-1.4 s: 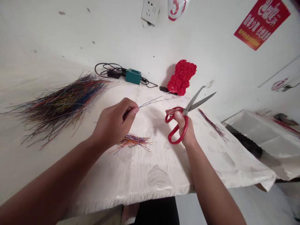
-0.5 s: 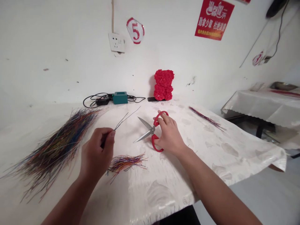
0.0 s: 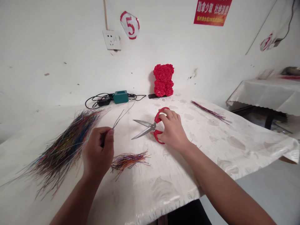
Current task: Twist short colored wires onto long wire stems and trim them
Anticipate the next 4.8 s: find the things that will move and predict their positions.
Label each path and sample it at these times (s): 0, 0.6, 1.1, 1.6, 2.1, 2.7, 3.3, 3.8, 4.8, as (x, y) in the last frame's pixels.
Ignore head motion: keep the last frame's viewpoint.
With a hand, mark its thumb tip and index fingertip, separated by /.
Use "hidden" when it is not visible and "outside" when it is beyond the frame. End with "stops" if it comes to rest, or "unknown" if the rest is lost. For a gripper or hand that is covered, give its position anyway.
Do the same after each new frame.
red-handled scissors: (153, 127) (153, 128) (153, 129) (161, 120) (158, 127) (155, 133) (149, 129) (144, 134) (144, 138)
few thin blue wire stems: (113, 128) (112, 128) (113, 128) (114, 128) (114, 128) (109, 129) (113, 131) (93, 128) (122, 133)
left hand: (112, 133)/(111, 132) (109, 133)/(110, 130) (111, 133)/(113, 132) (112, 133)/(114, 133) (112, 133)/(114, 134) (106, 134)/(111, 136) (110, 136)/(114, 139) (92, 134)/(97, 136) (118, 138)/(121, 140)
right hand: (155, 131)/(157, 122) (161, 131)/(159, 130) (161, 131)/(159, 131) (150, 126)/(158, 135) (147, 136)/(150, 139) (145, 143)/(154, 142) (140, 136)/(145, 144) (136, 144)/(144, 143) (138, 151)/(150, 148)

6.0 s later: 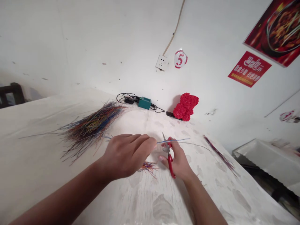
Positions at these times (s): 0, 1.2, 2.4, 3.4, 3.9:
few thin blue wire stems: (157, 143) (166, 127) (160, 136) (159, 136) (158, 135)
left hand: (149, 146)/(152, 147) (163, 131)/(163, 131) (155, 139)/(155, 141) (154, 139)/(154, 142) (154, 138)/(152, 142)
right hand: (160, 158)/(165, 147) (161, 153)/(167, 152) (158, 155)/(168, 159) (157, 155)/(169, 160) (162, 150)/(168, 157)

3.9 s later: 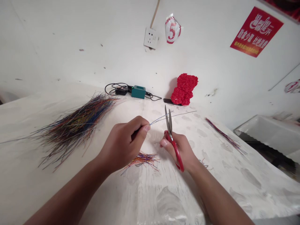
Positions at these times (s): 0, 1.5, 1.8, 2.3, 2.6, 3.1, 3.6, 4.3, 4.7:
red-handled scissors: (171, 137) (187, 128) (191, 127) (197, 127) (183, 129) (187, 130) (173, 137) (168, 139) (169, 140)
few thin blue wire stems: (151, 124) (162, 134) (162, 134) (161, 134) (149, 123) (143, 121) (140, 121) (146, 127) (144, 125)
left hand: (146, 128)/(145, 133) (156, 136)/(157, 142) (157, 137)/(157, 143) (157, 136)/(156, 144) (143, 126)/(145, 132) (138, 126)/(139, 130) (135, 127)/(137, 130) (141, 131)/(142, 136) (138, 129)/(140, 133)
right hand: (159, 141)/(167, 148) (165, 138)/(172, 154) (170, 134)/(166, 136) (176, 130)/(177, 150) (173, 132)/(169, 147) (177, 138)/(173, 145) (160, 145)/(169, 147) (158, 147)/(170, 150) (158, 148)/(171, 150)

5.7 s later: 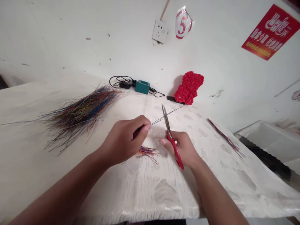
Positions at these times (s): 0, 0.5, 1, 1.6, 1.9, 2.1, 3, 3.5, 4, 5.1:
red-handled scissors: (170, 134) (171, 134) (170, 134) (170, 172) (167, 176) (164, 175) (160, 168) (160, 167) (159, 166) (174, 163)
few thin blue wire stems: (151, 124) (149, 121) (147, 122) (140, 167) (135, 179) (131, 183) (130, 171) (129, 169) (125, 171) hidden
left hand: (146, 127)/(146, 131) (143, 125)/(145, 128) (141, 125)/(142, 129) (135, 173)/(130, 182) (131, 187)/(126, 200) (128, 187)/(124, 202) (126, 174)/(126, 185) (123, 176)/(125, 183) (120, 174)/(121, 183) unknown
right hand: (159, 142)/(173, 146) (159, 143)/(177, 146) (159, 142)/(178, 146) (168, 203)/outside (166, 218)/outside (163, 220)/outside (158, 202)/(179, 224) (156, 203)/outside (155, 204)/outside (188, 213)/(194, 200)

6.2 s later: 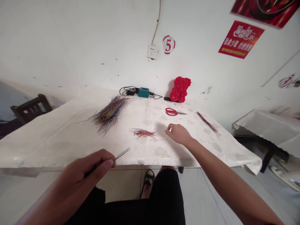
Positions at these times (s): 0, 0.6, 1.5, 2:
few thin blue wire stems: (114, 159) (143, 130) (148, 122) (149, 121)
left hand: (114, 159)/(112, 170) (141, 129)/(141, 136) (148, 124)/(147, 128) (147, 122)/(147, 125)
right hand: (166, 131)/(168, 131) (143, 132)/(146, 142) (149, 120)/(154, 131) (150, 119)/(152, 128)

